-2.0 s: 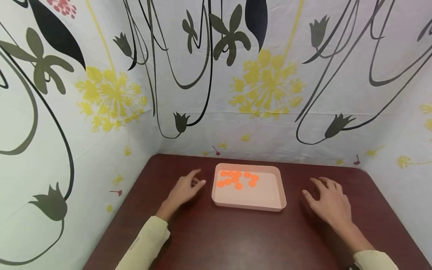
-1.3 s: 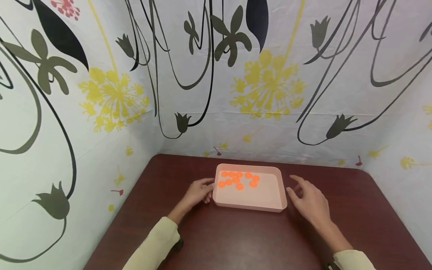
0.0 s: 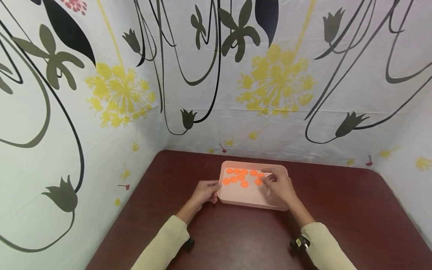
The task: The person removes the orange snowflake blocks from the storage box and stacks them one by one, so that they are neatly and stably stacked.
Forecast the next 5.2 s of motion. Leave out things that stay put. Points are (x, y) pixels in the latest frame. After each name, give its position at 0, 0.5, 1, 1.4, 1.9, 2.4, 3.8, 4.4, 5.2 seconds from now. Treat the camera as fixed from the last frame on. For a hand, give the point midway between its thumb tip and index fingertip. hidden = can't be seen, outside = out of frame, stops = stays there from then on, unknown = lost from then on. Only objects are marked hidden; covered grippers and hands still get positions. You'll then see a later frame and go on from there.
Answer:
orange snowflake block: (261, 176) (261, 176) (261, 176) (261, 177) (260, 176) (259, 175) (268, 170) (298, 175) (309, 185)
right hand: (266, 175) (268, 175) (268, 175) (267, 175) (264, 176) (264, 176) (271, 172) (301, 178) (314, 189)

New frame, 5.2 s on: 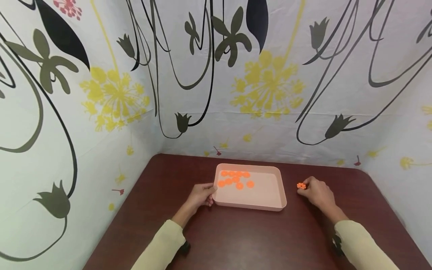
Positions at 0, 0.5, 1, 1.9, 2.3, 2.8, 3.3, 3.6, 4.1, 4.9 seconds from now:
orange snowflake block: (250, 184) (250, 184) (250, 184) (250, 184) (251, 184) (250, 184) (250, 184) (251, 183) (263, 179) (296, 182)
right hand: (306, 189) (306, 189) (300, 180) (253, 181) (254, 184) (253, 185) (253, 185) (255, 184) (267, 181) (300, 184)

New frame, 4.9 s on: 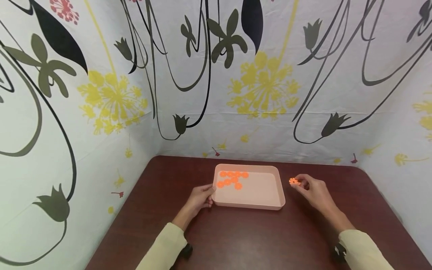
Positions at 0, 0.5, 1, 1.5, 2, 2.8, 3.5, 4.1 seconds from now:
orange snowflake block: (294, 181) (302, 184) stops
right hand: (298, 183) (307, 186) (305, 186) (304, 186) (304, 186) (285, 177) (255, 184) (244, 186)

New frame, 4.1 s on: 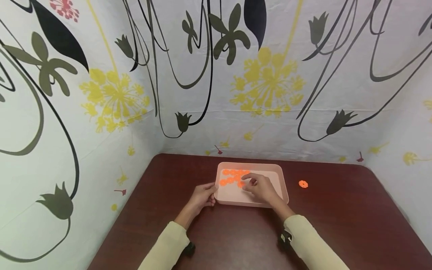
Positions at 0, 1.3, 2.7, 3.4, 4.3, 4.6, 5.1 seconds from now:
orange snowflake block: (241, 184) (242, 185) (243, 184) (253, 182) (300, 179) (306, 181) (304, 182)
right hand: (247, 184) (246, 185) (247, 185) (256, 184) (305, 180) (310, 181) (309, 183)

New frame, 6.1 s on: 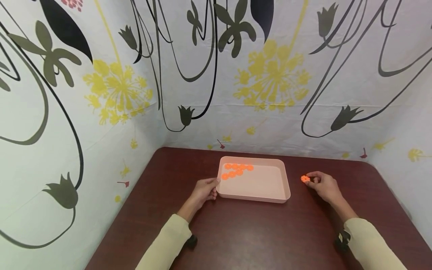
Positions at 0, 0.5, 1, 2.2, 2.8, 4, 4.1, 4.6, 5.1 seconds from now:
right hand: (311, 179) (305, 173) (279, 166) (254, 169) (254, 169) (254, 169) (254, 170) (254, 170) (261, 167)

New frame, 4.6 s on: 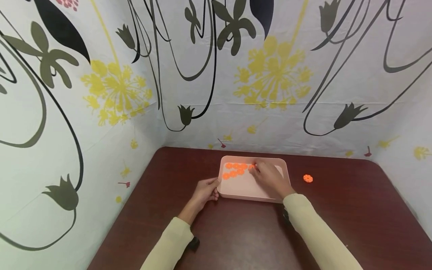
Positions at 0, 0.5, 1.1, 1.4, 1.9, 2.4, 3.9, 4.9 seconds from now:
orange snowflake block: (252, 167) (259, 165) (268, 166) (280, 167) (300, 172) (308, 177) hidden (308, 178)
right hand: (256, 169) (262, 166) (272, 167) (285, 169) (305, 173) (313, 177) (307, 171) (256, 170)

